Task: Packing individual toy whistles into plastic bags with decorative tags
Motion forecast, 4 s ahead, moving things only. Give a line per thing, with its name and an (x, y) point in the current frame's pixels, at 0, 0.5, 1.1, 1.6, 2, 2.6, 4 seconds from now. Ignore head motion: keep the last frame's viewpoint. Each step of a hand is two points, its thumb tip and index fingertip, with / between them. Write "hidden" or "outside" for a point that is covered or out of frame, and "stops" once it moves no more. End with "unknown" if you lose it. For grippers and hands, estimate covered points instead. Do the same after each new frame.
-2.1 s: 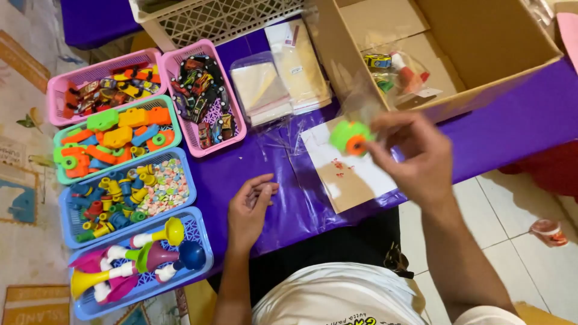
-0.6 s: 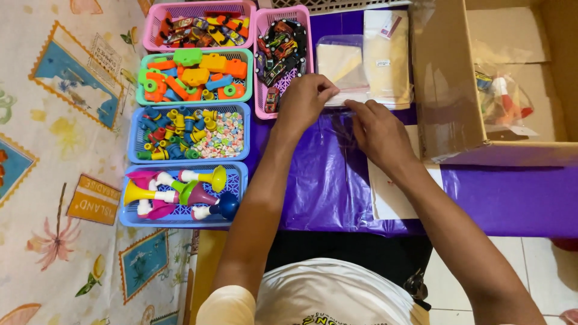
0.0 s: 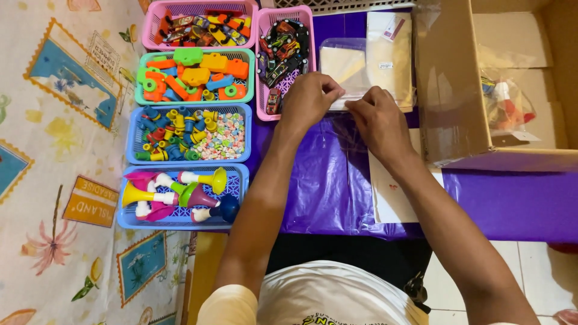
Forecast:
clear plastic bag with white header: (344, 74) (345, 74) (345, 75) (344, 75) (344, 75) (344, 75) (368, 115)
left hand: (339, 94)/(341, 93) (339, 93)/(339, 91) (340, 97)/(338, 97) (345, 107)/(342, 96) (346, 107)/(344, 96) (345, 107)/(344, 99) (329, 130)/(333, 122)
right hand: (353, 109)/(349, 105) (352, 108)/(350, 105) (353, 109)/(351, 105) (356, 103)/(356, 100) (358, 101)/(358, 97) (358, 94)/(359, 95) (418, 113)/(412, 111)

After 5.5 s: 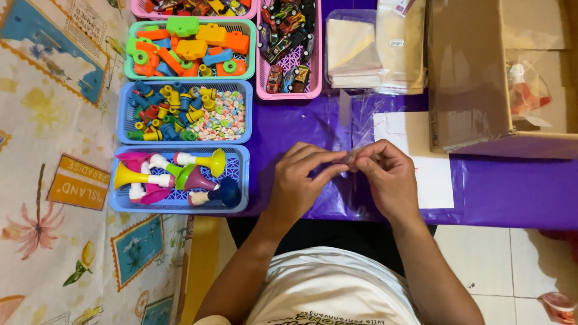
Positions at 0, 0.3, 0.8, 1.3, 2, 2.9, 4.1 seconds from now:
clear plastic bag with white header: (348, 144) (354, 145) (352, 145) (359, 180) (341, 178) (335, 183) (331, 178)
left hand: (347, 165)/(345, 154) (336, 162)/(336, 154) (350, 179)/(352, 169) (346, 200)/(370, 154) (335, 200)/(347, 147) (334, 205)/(348, 146) (329, 198)/(350, 159)
right hand: (353, 156)/(356, 156) (347, 166)/(359, 162) (353, 163)/(359, 158) (353, 180)/(348, 173) (351, 178)/(356, 170) (342, 204)/(337, 184) (350, 197)/(328, 184)

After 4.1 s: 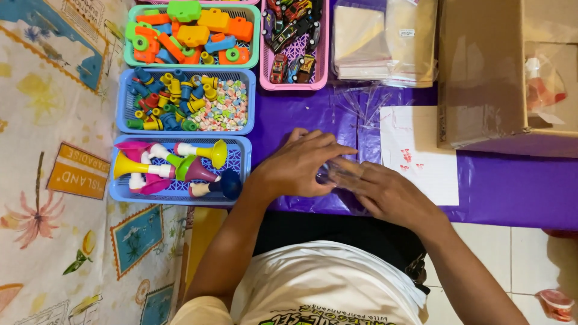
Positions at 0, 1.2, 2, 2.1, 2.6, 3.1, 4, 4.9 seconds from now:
clear plastic bag with white header: (332, 172) (314, 151) (315, 149) (316, 152) (326, 151) (331, 154) (322, 157) (310, 151)
left hand: (330, 192)/(353, 153) (326, 150)/(328, 116) (342, 169)/(349, 129) (346, 173)/(354, 133) (322, 176)/(330, 119) (349, 165)/(336, 119) (332, 168)/(345, 130) (311, 154)/(331, 110)
right hand: (351, 191)/(329, 178) (332, 199)/(328, 164) (326, 199)/(321, 171) (324, 199)/(319, 173) (328, 200)/(326, 167) (314, 207)/(316, 173) (318, 210)/(312, 172) (329, 190)/(314, 169)

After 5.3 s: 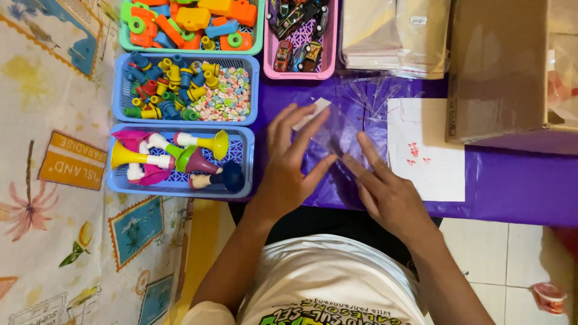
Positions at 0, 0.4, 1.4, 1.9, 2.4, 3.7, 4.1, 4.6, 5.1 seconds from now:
clear plastic bag with white header: (332, 140) (336, 152) (327, 142) (322, 142) stops
yellow toy finger skateboard: hidden hidden hidden hidden hidden outside (232, 55) (357, 149) (369, 146)
left hand: (337, 156)/(327, 110) (315, 171)/(344, 134) (313, 160)/(311, 121) (308, 157)/(293, 100) (221, 92)/(198, 48) (208, 72)/(197, 35) (223, 56)/(215, 26) (346, 153)/(340, 135) (368, 150)/(357, 126)
right hand: (362, 181)/(342, 158) (351, 186)/(341, 175) (377, 161)/(360, 157) (317, 53)/(306, 47) outside outside (250, 48)/(265, 60) (383, 147)/(376, 138) (379, 142)/(387, 129)

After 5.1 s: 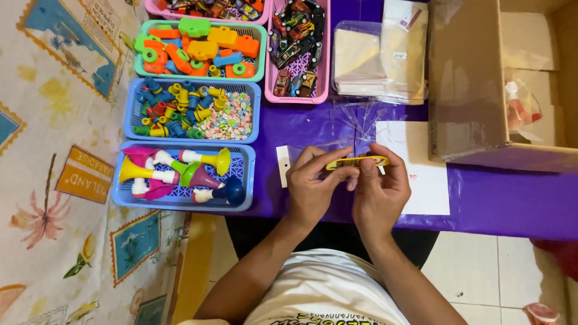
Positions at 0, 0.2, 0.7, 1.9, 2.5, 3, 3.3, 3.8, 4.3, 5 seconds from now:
yellow toy finger skateboard: (357, 162) (354, 159) (349, 165) (346, 164) (346, 163) (346, 167) (345, 167) (343, 167) (348, 171) (347, 170)
left hand: (355, 166)/(345, 145) (346, 153)/(342, 137) (345, 163)/(342, 144) (343, 160)/(348, 141) (331, 164)/(336, 160) (328, 159)/(334, 163) (327, 155)/(338, 162) (322, 156)/(333, 165) (336, 164)/(344, 171) (331, 163)/(337, 171)
right hand: (366, 160)/(372, 148) (356, 164)/(374, 143) (372, 159)/(356, 151) (350, 165)/(352, 151) (367, 176)/(365, 151) (370, 166)/(363, 155) (367, 165)/(360, 157) (358, 171)/(357, 157) (343, 171)/(349, 157) (361, 167)/(356, 149)

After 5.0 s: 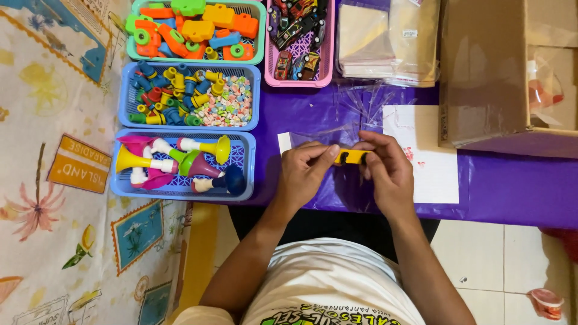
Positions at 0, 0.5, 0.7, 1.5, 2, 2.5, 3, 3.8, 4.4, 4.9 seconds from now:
clear plastic bag with white header: (318, 146) (318, 146) (318, 146) (318, 146) (318, 146) (318, 146) (318, 146) (305, 144) (316, 140) (317, 139)
yellow toy finger skateboard: (352, 157) (354, 155) (354, 154) (360, 166) (362, 170) (361, 170) (360, 167) (340, 170) (334, 184) (360, 172)
left hand: (335, 149)/(341, 157) (336, 144)/(343, 158) (332, 145)/(340, 156) (354, 174)/(357, 150) (355, 171)/(341, 140) (354, 170)/(347, 135) (347, 168)/(340, 144) (316, 146)/(312, 146) (310, 146)/(308, 141) (311, 149)/(309, 141)
right hand: (367, 153)/(362, 134) (343, 163)/(365, 126) (366, 161)/(369, 128) (379, 170)/(383, 162) (376, 173)/(390, 145) (376, 171)/(385, 167) (375, 168)/(387, 168) (345, 191)/(323, 176) (343, 206)/(320, 194) (365, 188)/(345, 178)

